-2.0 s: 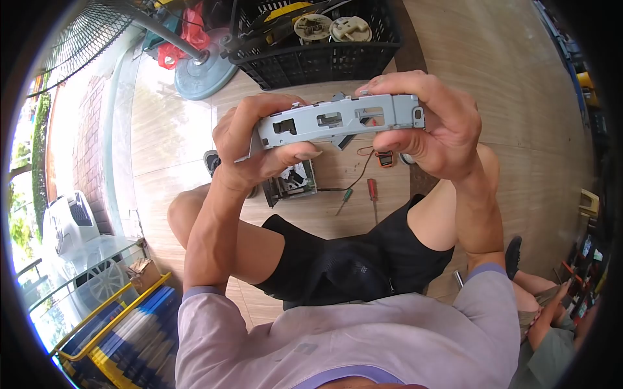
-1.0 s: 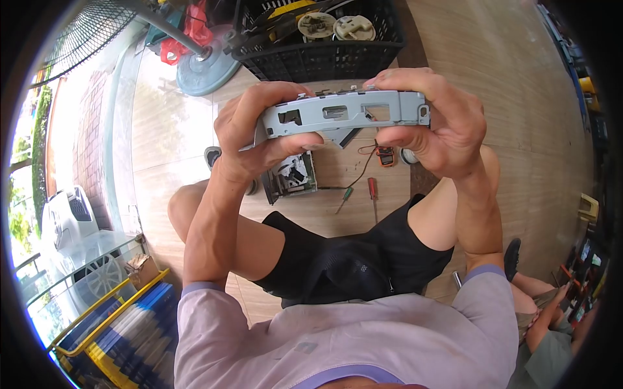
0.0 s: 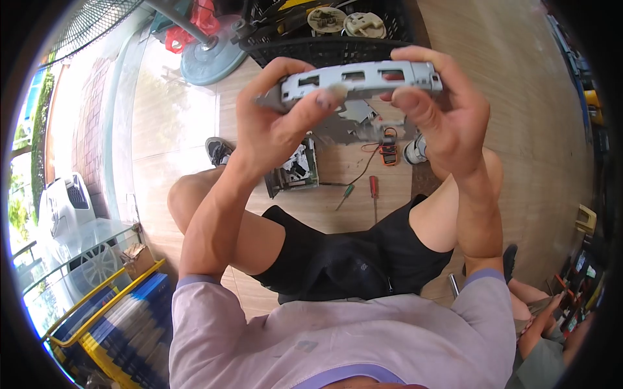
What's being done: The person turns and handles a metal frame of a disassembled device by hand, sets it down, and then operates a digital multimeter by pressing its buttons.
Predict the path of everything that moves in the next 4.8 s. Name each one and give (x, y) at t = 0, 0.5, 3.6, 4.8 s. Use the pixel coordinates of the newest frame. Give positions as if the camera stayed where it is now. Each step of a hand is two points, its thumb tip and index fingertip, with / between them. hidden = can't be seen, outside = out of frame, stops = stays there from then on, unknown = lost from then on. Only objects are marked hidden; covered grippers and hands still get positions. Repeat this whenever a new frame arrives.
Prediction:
gray metal frame with cutouts: (358, 86) (328, 100) (348, 136) (343, 142)
left hand: (335, 92)/(317, 77) (272, 36)/(306, 40) (208, 148)/(190, 140) unknown
right hand: (402, 94)/(394, 53) (368, 73)/(356, 79) (315, 138)/(326, 126) unknown

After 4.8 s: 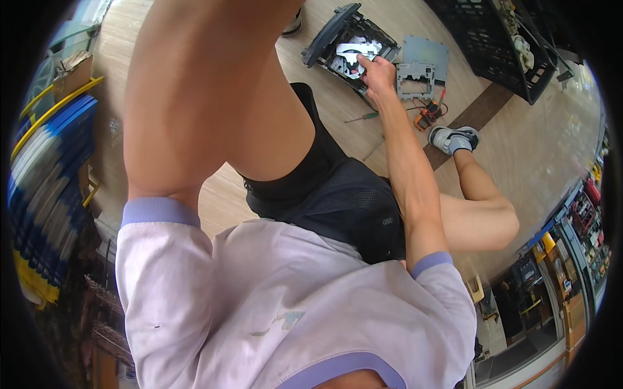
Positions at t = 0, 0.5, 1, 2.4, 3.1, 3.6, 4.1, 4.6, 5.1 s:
disc drive mechanism with wired circuit board: hidden hidden (544, 145) (583, 198) (544, 167) (544, 172) (579, 201) (592, 214) (594, 208)
metal disc clamp plate: hidden hidden (555, 158) (582, 209) (560, 180) (572, 210) hidden (599, 233) (593, 213)

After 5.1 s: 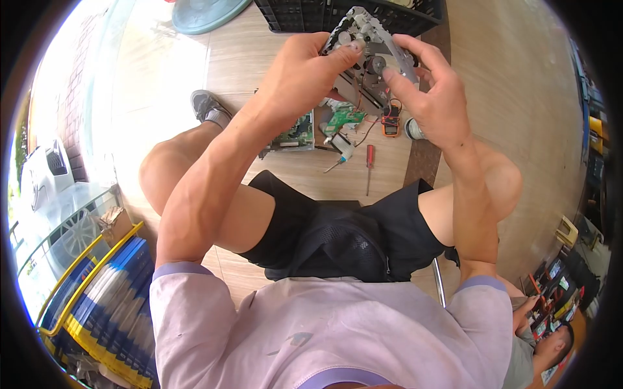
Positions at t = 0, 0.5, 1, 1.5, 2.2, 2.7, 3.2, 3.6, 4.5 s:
disc drive mechanism with wired circuit board: (368, 60) (346, 59) (271, 33) (247, 50) (263, 39) (277, 36) (286, 8) outside (371, 6)
metal disc clamp plate: (400, 56) (408, 20) (373, 99) (342, 130) stops
orange and black digital multimeter: (391, 120) (391, 120) (391, 120) (391, 120) (388, 117) (383, 119) (419, 80) (565, 215) (492, 40)
left hand: (359, 48)/(359, 61) (340, 53)/(337, 62) (233, 3)/(252, 5) (198, 9)/(231, 3) (207, 21)/(227, 12) outside outside outside outside
right hand: (391, 72)/(399, 40) (428, 43)/(428, 37) (378, 90)/(379, 93) (348, 122)/(349, 123) (389, 117)/(402, 119) (374, 125)/(387, 123) (443, 83)/(432, 48) (530, 55)/outside outside

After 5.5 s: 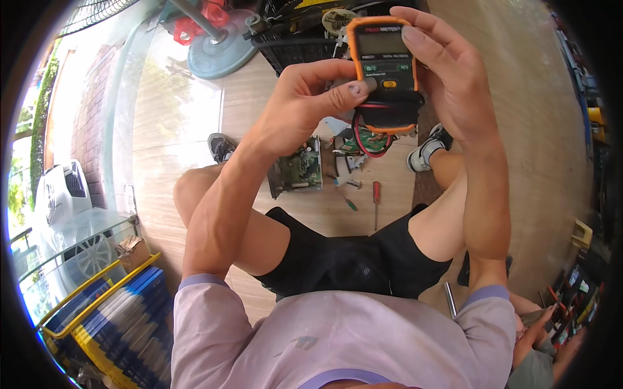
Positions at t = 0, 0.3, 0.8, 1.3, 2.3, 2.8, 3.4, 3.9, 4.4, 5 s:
disc drive mechanism with wired circuit board: (343, 53) (336, 50) (334, 52) (327, 53) (328, 50) (326, 46) (329, 46) (335, 47) stops
orange and black digital multimeter: (386, 75) (378, 72) (374, 72) (368, 72) (371, 71) (371, 69) (374, 70) (380, 72) stops
left hand: (367, 87)/(375, 81) (361, 85)/(369, 75) (359, 86)/(365, 76) (353, 87)/(359, 78) (359, 88)/(364, 77) (356, 85)/(362, 77) (361, 86)/(367, 77) (368, 90)/(373, 79) stops
right hand: (415, 30)/(391, 16) (395, 75)/(384, 35) (383, 80)/(374, 36) (380, 78)/(366, 41) (383, 79)/(370, 36) (390, 69)/(372, 36) (383, 63)/(370, 38) (378, 67)/(374, 41) stops

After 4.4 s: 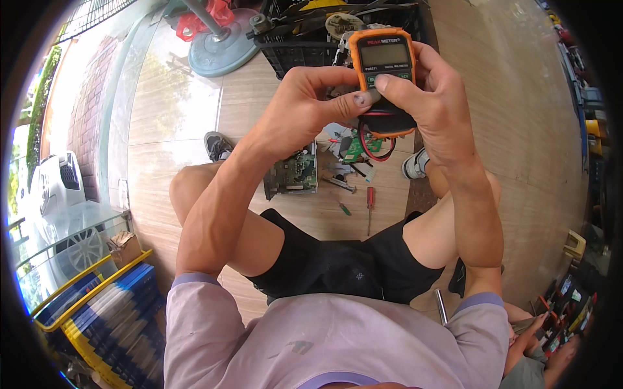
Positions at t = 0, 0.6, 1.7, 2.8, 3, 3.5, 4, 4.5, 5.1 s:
left hand: (374, 98)/(376, 88) (370, 97)/(373, 87) (361, 94)/(368, 86) (358, 85)/(370, 85) (355, 79)/(370, 81) stops
right hand: (382, 75)/(380, 48) (380, 76)/(378, 49) (403, 75)/(376, 52) (411, 72)/(379, 51) (406, 78)/(380, 51) (394, 90)/(374, 47) (391, 88)/(375, 46) stops

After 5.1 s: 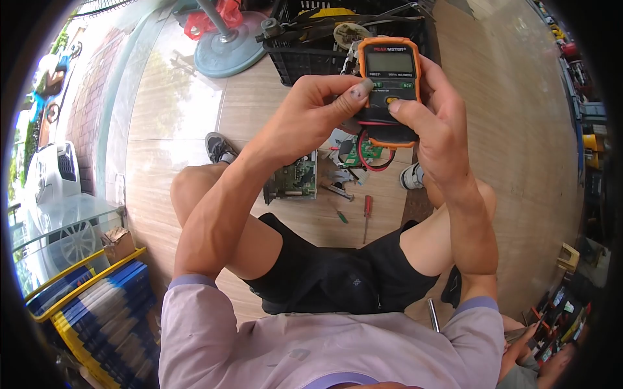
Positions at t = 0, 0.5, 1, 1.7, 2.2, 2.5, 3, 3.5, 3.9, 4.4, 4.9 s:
left hand: (369, 89)/(379, 93) (366, 94)/(379, 95) (363, 89)/(378, 91) (364, 86)/(376, 93) (361, 86)/(373, 93) (359, 87)/(372, 94) (362, 88)/(374, 96) (358, 83)/(370, 95) (368, 84)/(379, 93) (371, 90)/(380, 93) (371, 90)/(378, 96)
right hand: (399, 102)/(392, 54) (401, 102)/(392, 55) (401, 100)/(391, 55) (396, 101)/(390, 58) (397, 102)/(389, 57) (396, 103)/(388, 58) (397, 101)/(387, 58) (397, 93)/(383, 57) (405, 89)/(386, 59) (407, 90)/(385, 58) (405, 92)/(383, 65)

